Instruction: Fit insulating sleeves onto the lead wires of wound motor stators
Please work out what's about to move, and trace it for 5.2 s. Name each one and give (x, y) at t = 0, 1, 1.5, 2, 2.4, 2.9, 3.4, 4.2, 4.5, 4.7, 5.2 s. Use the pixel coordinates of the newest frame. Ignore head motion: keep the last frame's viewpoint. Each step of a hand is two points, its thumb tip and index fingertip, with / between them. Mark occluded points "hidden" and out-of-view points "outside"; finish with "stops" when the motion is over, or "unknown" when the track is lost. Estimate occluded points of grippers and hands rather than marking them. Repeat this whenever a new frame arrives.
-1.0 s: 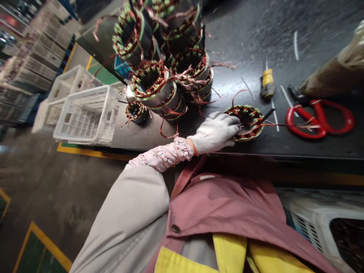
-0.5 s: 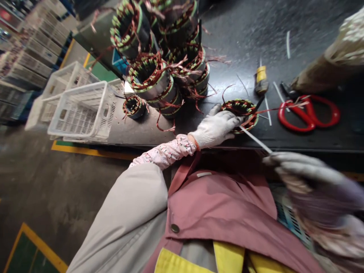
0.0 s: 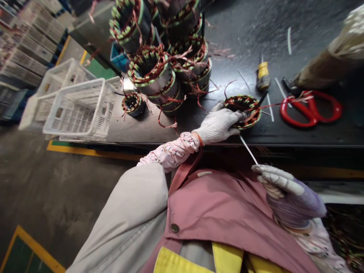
thin white plastic strip: (249, 150) (250, 145) (245, 146) (246, 145) (247, 139) (241, 131) (245, 131) (245, 132) (241, 134) stops
left hand: (237, 131)/(243, 118) (236, 130)/(244, 115) (237, 130)/(244, 114) (235, 130)/(243, 116) (233, 126)/(232, 107) (236, 129)/(240, 113) (239, 126)/(245, 125) (241, 126)/(243, 125) stops
right hand: (257, 175)/(256, 175) (260, 176)/(258, 175) (253, 170)/(252, 170) (249, 166)/(249, 166) (255, 154)/(257, 150) (244, 153)/(245, 150) (245, 136)/(245, 137) (243, 136)/(244, 136) (241, 133)/(242, 135) stops

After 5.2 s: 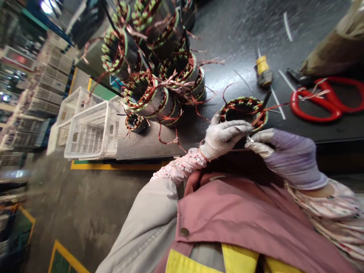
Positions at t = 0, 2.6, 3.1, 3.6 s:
wound motor stator: (244, 114) (256, 121) (260, 110) (260, 109)
thin white plastic strip: (249, 140) (334, 136) (349, 98) (357, 97)
thin white plastic strip: hidden hidden (270, 156) (266, 139)
left hand: (244, 131)/(248, 129) (247, 138)/(257, 131) (255, 131)/(261, 118) (257, 129)/(259, 111)

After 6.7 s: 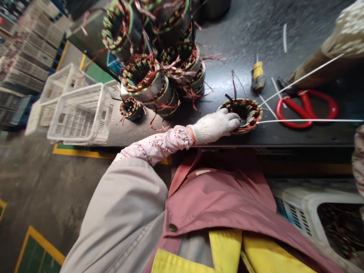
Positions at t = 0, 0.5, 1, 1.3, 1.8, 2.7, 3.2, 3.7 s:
wound motor stator: (242, 115) (246, 111) (244, 111) (242, 115) (243, 112) (246, 111) (244, 113) (232, 121)
red-handled scissors: (302, 105) (302, 105) (302, 105) (302, 105) (302, 105) (302, 105) (302, 105) (310, 145)
thin white plastic strip: (300, 79) (295, 69) (296, 68) (291, 71) (293, 71) (300, 69) (296, 68) (271, 81)
thin white plastic strip: (310, 121) (307, 105) (313, 104) (314, 107) (318, 106) (310, 110) (287, 115) (296, 117)
thin white plastic strip: hidden (256, 139) (242, 144) (240, 127) (244, 133) (256, 143) (264, 150) (257, 153)
left hand: (230, 132)/(239, 124) (238, 130)/(245, 120) (237, 129)/(246, 116) (239, 125)/(242, 109) (239, 128)/(243, 123) (241, 128)/(248, 124) (238, 133)/(244, 120) (227, 137)/(232, 128)

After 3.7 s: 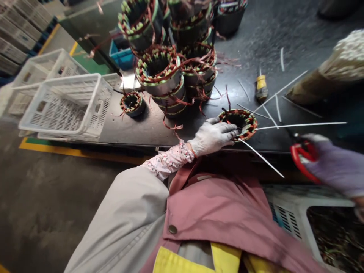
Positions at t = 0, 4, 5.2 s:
wound motor stator: (159, 70) (233, 125) (240, 119)
red-handled scissors: (303, 153) (309, 115) (309, 115)
left hand: (234, 141)/(238, 132) (224, 126)/(231, 123) (230, 135)/(235, 126)
right hand: (286, 149)/(296, 140) (259, 120)/(251, 123) unknown

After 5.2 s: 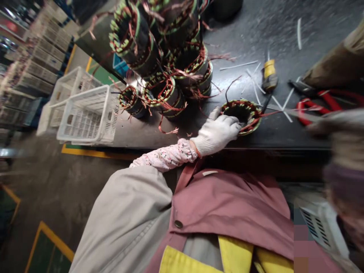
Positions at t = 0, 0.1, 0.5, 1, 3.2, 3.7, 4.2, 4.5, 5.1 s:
wound motor stator: (241, 117) (240, 117) (242, 117) (243, 116) (244, 120) (248, 119) (255, 112) stops
thin white plastic strip: hidden (272, 131) (241, 151) (245, 149) (300, 142) (318, 123) (325, 115) (334, 110) (337, 110)
thin white plastic strip: hidden hidden hidden hidden hidden hidden (261, 147) (253, 148) (255, 146)
left hand: (231, 134)/(237, 124) (229, 135)/(241, 119) (234, 134)/(247, 117) (235, 135)/(246, 121) (231, 137)/(237, 131) (237, 138)/(248, 127) (245, 131)/(253, 122) (248, 132)/(257, 119) (247, 131)/(255, 119)

